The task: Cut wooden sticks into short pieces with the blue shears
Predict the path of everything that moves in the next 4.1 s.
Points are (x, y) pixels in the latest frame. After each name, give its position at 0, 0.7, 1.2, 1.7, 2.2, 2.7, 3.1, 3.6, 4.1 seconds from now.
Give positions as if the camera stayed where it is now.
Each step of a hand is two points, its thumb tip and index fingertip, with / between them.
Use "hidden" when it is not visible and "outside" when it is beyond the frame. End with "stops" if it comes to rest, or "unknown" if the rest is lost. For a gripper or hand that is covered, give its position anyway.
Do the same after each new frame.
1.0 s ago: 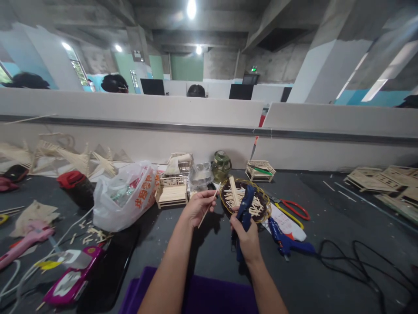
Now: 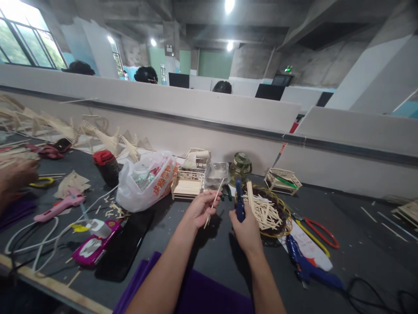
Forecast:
blue shears: (240, 203) (234, 205) (229, 206) (226, 210) (228, 213) (229, 220) (228, 219) (227, 217) (227, 243)
thin wooden stick: (214, 203) (214, 201) (213, 200) (215, 195) (218, 200) (222, 207) (222, 206) (218, 204) (211, 193)
left hand: (219, 196)/(221, 194) (218, 195)/(220, 192) (218, 194)/(218, 193) (218, 195)/(216, 196) (225, 203)/(223, 206) (226, 209)/(225, 212) (224, 208)/(222, 211) (224, 208)/(221, 210) (214, 196)/(215, 193)
right hand: (233, 210)/(236, 203) (230, 214)/(232, 206) (227, 219)/(229, 209) (225, 221)/(227, 211) (227, 226)/(229, 214) (226, 231)/(227, 233) (225, 230)/(226, 232) (223, 228)/(224, 231) (221, 264)/(229, 238)

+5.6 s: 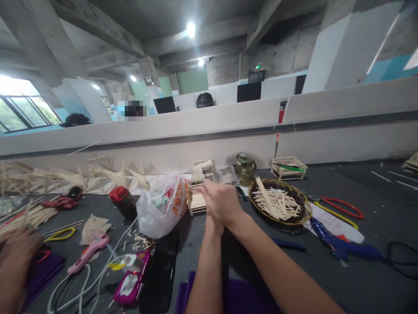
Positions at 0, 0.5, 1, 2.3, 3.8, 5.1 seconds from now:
blue shears: (251, 237) (251, 237) (251, 237) (267, 222) (260, 213) (274, 212)
thin wooden stick: hidden (251, 209) (260, 214) (233, 200) (240, 207) (262, 198)
right hand: (201, 188)/(205, 195) (254, 204)/(250, 206) (261, 206)/(257, 204) (279, 241)/(270, 217) (264, 230)/(262, 210) (266, 223)/(264, 220)

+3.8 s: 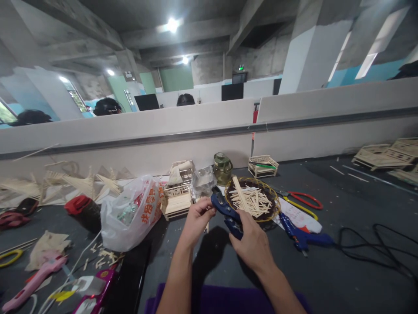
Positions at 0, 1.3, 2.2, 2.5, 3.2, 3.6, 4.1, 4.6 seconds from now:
blue shears: (229, 215) (244, 213) (239, 215) (238, 214) (240, 214) (245, 213) (246, 211) (254, 215)
thin wooden stick: (210, 210) (234, 199) (224, 202) (223, 204) (227, 205) (234, 202) stops
left hand: (218, 209)/(222, 207) (235, 203)/(244, 205) (226, 203)/(228, 200) (229, 207)/(232, 208) (234, 207)/(236, 211) (238, 204)/(244, 206) (237, 203)/(244, 203) (237, 204)/(239, 202)
right hand: (235, 231)/(234, 211) (239, 223)/(237, 220) (238, 225)/(240, 210) (238, 228)/(240, 210) (240, 227)/(240, 217) (242, 224)/(240, 218) (242, 223)/(239, 214) (242, 219)/(242, 219)

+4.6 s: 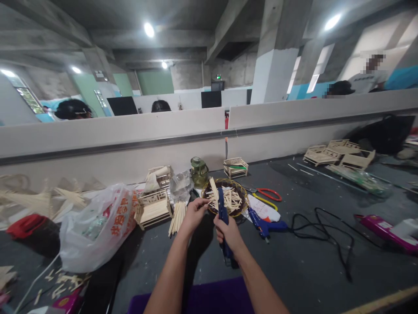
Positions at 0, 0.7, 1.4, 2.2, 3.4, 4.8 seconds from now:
blue shears: (223, 214) (213, 215) (212, 216) (216, 212) (224, 214) (233, 208)
thin wooden stick: (208, 201) (199, 207) (199, 209) (206, 205) (199, 210) hidden
left hand: (211, 206)/(213, 203) (204, 206)/(208, 203) (204, 209)/(208, 211) (212, 205)/(214, 209) (203, 206)/(202, 198) (211, 215)/(218, 213)
right hand: (215, 219)/(216, 220) (215, 228)/(217, 212) (215, 230)/(216, 213) (219, 225)/(217, 220) (225, 214)/(211, 215) (223, 217)/(227, 210)

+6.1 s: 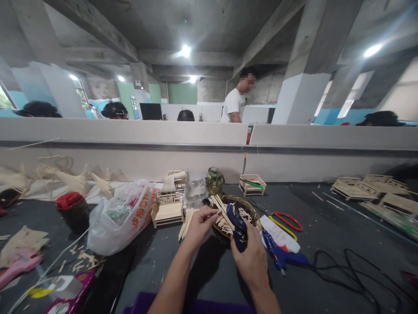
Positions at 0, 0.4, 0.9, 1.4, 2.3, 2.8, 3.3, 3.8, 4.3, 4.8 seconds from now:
blue shears: (238, 226) (233, 229) (229, 231) (225, 232) (227, 233) (227, 230) (227, 230) (231, 233) (226, 232) (224, 233)
thin wooden stick: (215, 214) (215, 216) (215, 220) (212, 222) (218, 221) (220, 218) (220, 219) (216, 218) (215, 220) (214, 222)
left hand: (220, 216)/(222, 212) (221, 218)/(223, 216) (222, 222)/(227, 222) (220, 224)/(222, 228) (224, 223)/(226, 228) (224, 221)/(226, 225) (225, 221)/(227, 222) (220, 218)/(221, 216) (221, 220)/(222, 221) (221, 225)/(219, 228)
right hand: (234, 236)/(242, 221) (232, 242)/(237, 222) (231, 245)/(234, 223) (226, 248)/(229, 226) (226, 242)/(227, 236) (226, 239)/(225, 233) (227, 239)/(226, 233) (223, 238)/(223, 237) (227, 245)/(228, 232) (226, 246)/(229, 230)

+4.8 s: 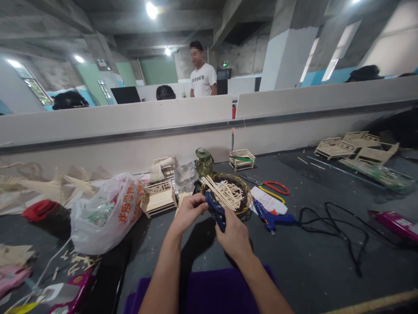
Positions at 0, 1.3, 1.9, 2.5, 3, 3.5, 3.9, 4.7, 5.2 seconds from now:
blue shears: (216, 211) (219, 209) (219, 209) (219, 208) (220, 208) (225, 206) (219, 210) stops
thin wooden stick: (204, 204) (209, 201) (209, 201) (210, 201) (211, 201) (210, 196) (206, 202) (207, 204) (210, 202)
left hand: (211, 205)/(210, 209) (214, 203)/(214, 207) (212, 203)/(213, 207) (214, 201)/(213, 205) (217, 200)/(217, 204) (213, 202)/(213, 197) (212, 203)/(213, 203) (214, 205)/(216, 208) (216, 203)/(217, 206)
right hand: (219, 223)/(220, 208) (221, 219)/(219, 217) (221, 219)/(218, 215) (221, 219)/(218, 214) (221, 219)/(219, 214) (227, 217)/(229, 206) (222, 222)/(224, 209) (220, 223)/(220, 212) (219, 219)/(218, 217)

